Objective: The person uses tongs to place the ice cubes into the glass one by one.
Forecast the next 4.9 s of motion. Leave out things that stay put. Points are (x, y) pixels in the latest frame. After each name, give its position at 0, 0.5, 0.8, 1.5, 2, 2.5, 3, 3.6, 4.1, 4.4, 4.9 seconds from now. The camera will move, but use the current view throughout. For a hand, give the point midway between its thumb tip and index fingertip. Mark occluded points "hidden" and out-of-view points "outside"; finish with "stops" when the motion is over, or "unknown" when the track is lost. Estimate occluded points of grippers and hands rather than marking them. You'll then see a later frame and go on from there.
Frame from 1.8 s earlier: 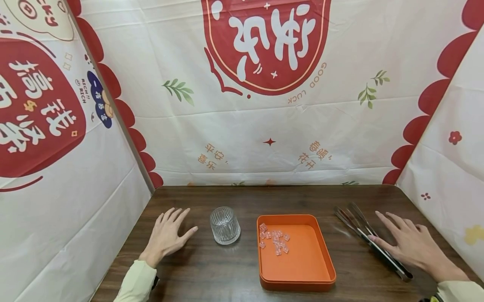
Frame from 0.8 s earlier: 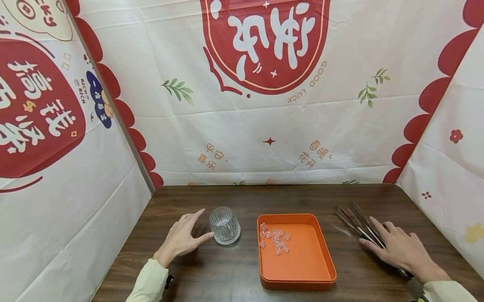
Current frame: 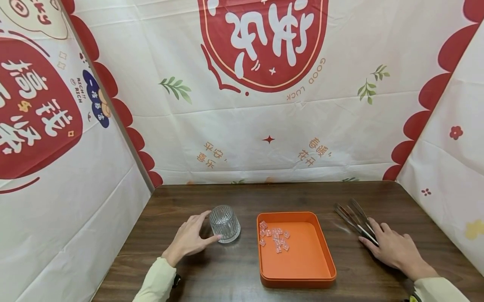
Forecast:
ribbed clear glass: (225, 224) (225, 224) (226, 223) (226, 224) (227, 224) (226, 224) (227, 225) (228, 229) (229, 235) (230, 237) (232, 241)
metal tongs: (372, 237) (372, 236) (372, 236) (372, 232) (370, 230) (369, 229) (368, 228) (368, 227) (365, 226) (362, 225) (357, 225)
left hand: (224, 223) (227, 223) (228, 222) (232, 220) (234, 220) (235, 220) (234, 220) (236, 224) (237, 230) (239, 233) (241, 236)
right hand: (372, 228) (374, 228) (375, 228) (376, 225) (372, 223) (369, 222) (367, 223) (366, 222) (362, 219) (358, 219) (350, 220)

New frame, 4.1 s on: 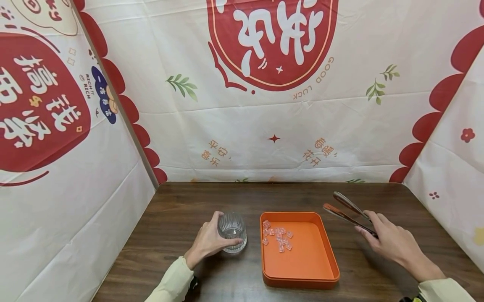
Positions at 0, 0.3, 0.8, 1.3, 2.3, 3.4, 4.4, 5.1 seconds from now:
ribbed clear glass: (232, 233) (234, 235) (235, 239) (240, 241) (243, 241) stops
metal tongs: (370, 228) (367, 227) (362, 227) (356, 228) (344, 230) (333, 232) (328, 234) (328, 236)
left hand: (241, 228) (242, 231) (244, 234) (249, 237) (254, 236) stops
right hand: (367, 221) (364, 221) (355, 221) (348, 223) (333, 227) (322, 230) (319, 236) (319, 238)

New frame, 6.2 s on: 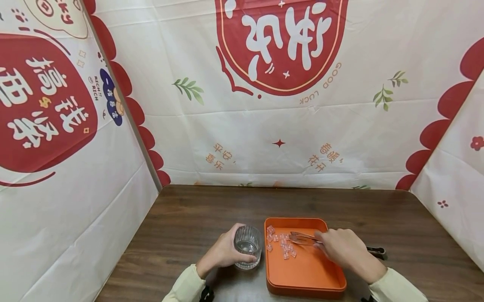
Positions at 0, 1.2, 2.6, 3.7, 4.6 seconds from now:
metal tongs: (334, 245) (336, 235) (308, 231) (301, 235) (326, 237)
clear ice cube: (293, 238) (291, 224) (260, 225) (252, 230) hidden
right hand: (325, 247) (326, 238) (297, 235) (290, 239) (314, 236)

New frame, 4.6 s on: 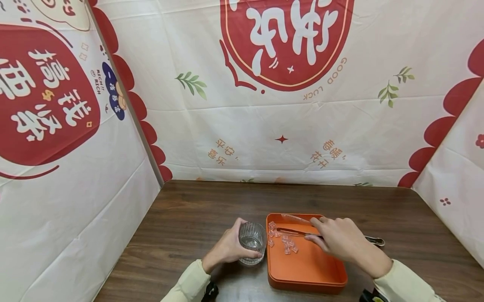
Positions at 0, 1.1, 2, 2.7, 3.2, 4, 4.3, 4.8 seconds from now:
metal tongs: (328, 233) (331, 250) (330, 251) (331, 252) (331, 251) (332, 247) (334, 242) (336, 236)
clear ice cube: (287, 252) (287, 252) (287, 250) (286, 250) (286, 250) (286, 243) (287, 238) (287, 229)
right hand: (316, 232) (320, 256) (320, 255) (320, 256) (320, 255) (321, 249) (322, 245) (322, 239)

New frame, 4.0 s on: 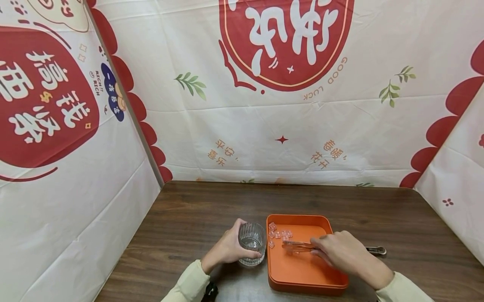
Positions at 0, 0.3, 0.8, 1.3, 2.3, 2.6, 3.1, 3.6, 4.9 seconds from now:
metal tongs: (333, 248) (335, 243) (337, 237) (338, 233) (332, 227) (326, 225) (313, 224) (306, 224) (301, 226)
clear ice cube: (287, 245) (287, 239) (288, 230) (287, 224) (281, 220) (275, 218) (264, 220) (258, 221) (254, 224)
right hand: (321, 251) (322, 247) (323, 240) (323, 235) (317, 231) (313, 228) (302, 227) (296, 228) (292, 230)

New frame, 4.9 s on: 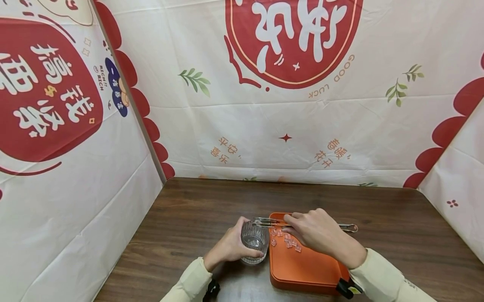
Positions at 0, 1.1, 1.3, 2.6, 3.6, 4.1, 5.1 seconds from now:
metal tongs: (305, 225) (326, 229) (332, 232) (343, 249) stops
right hand: (295, 229) (313, 230) (318, 233) (330, 253) stops

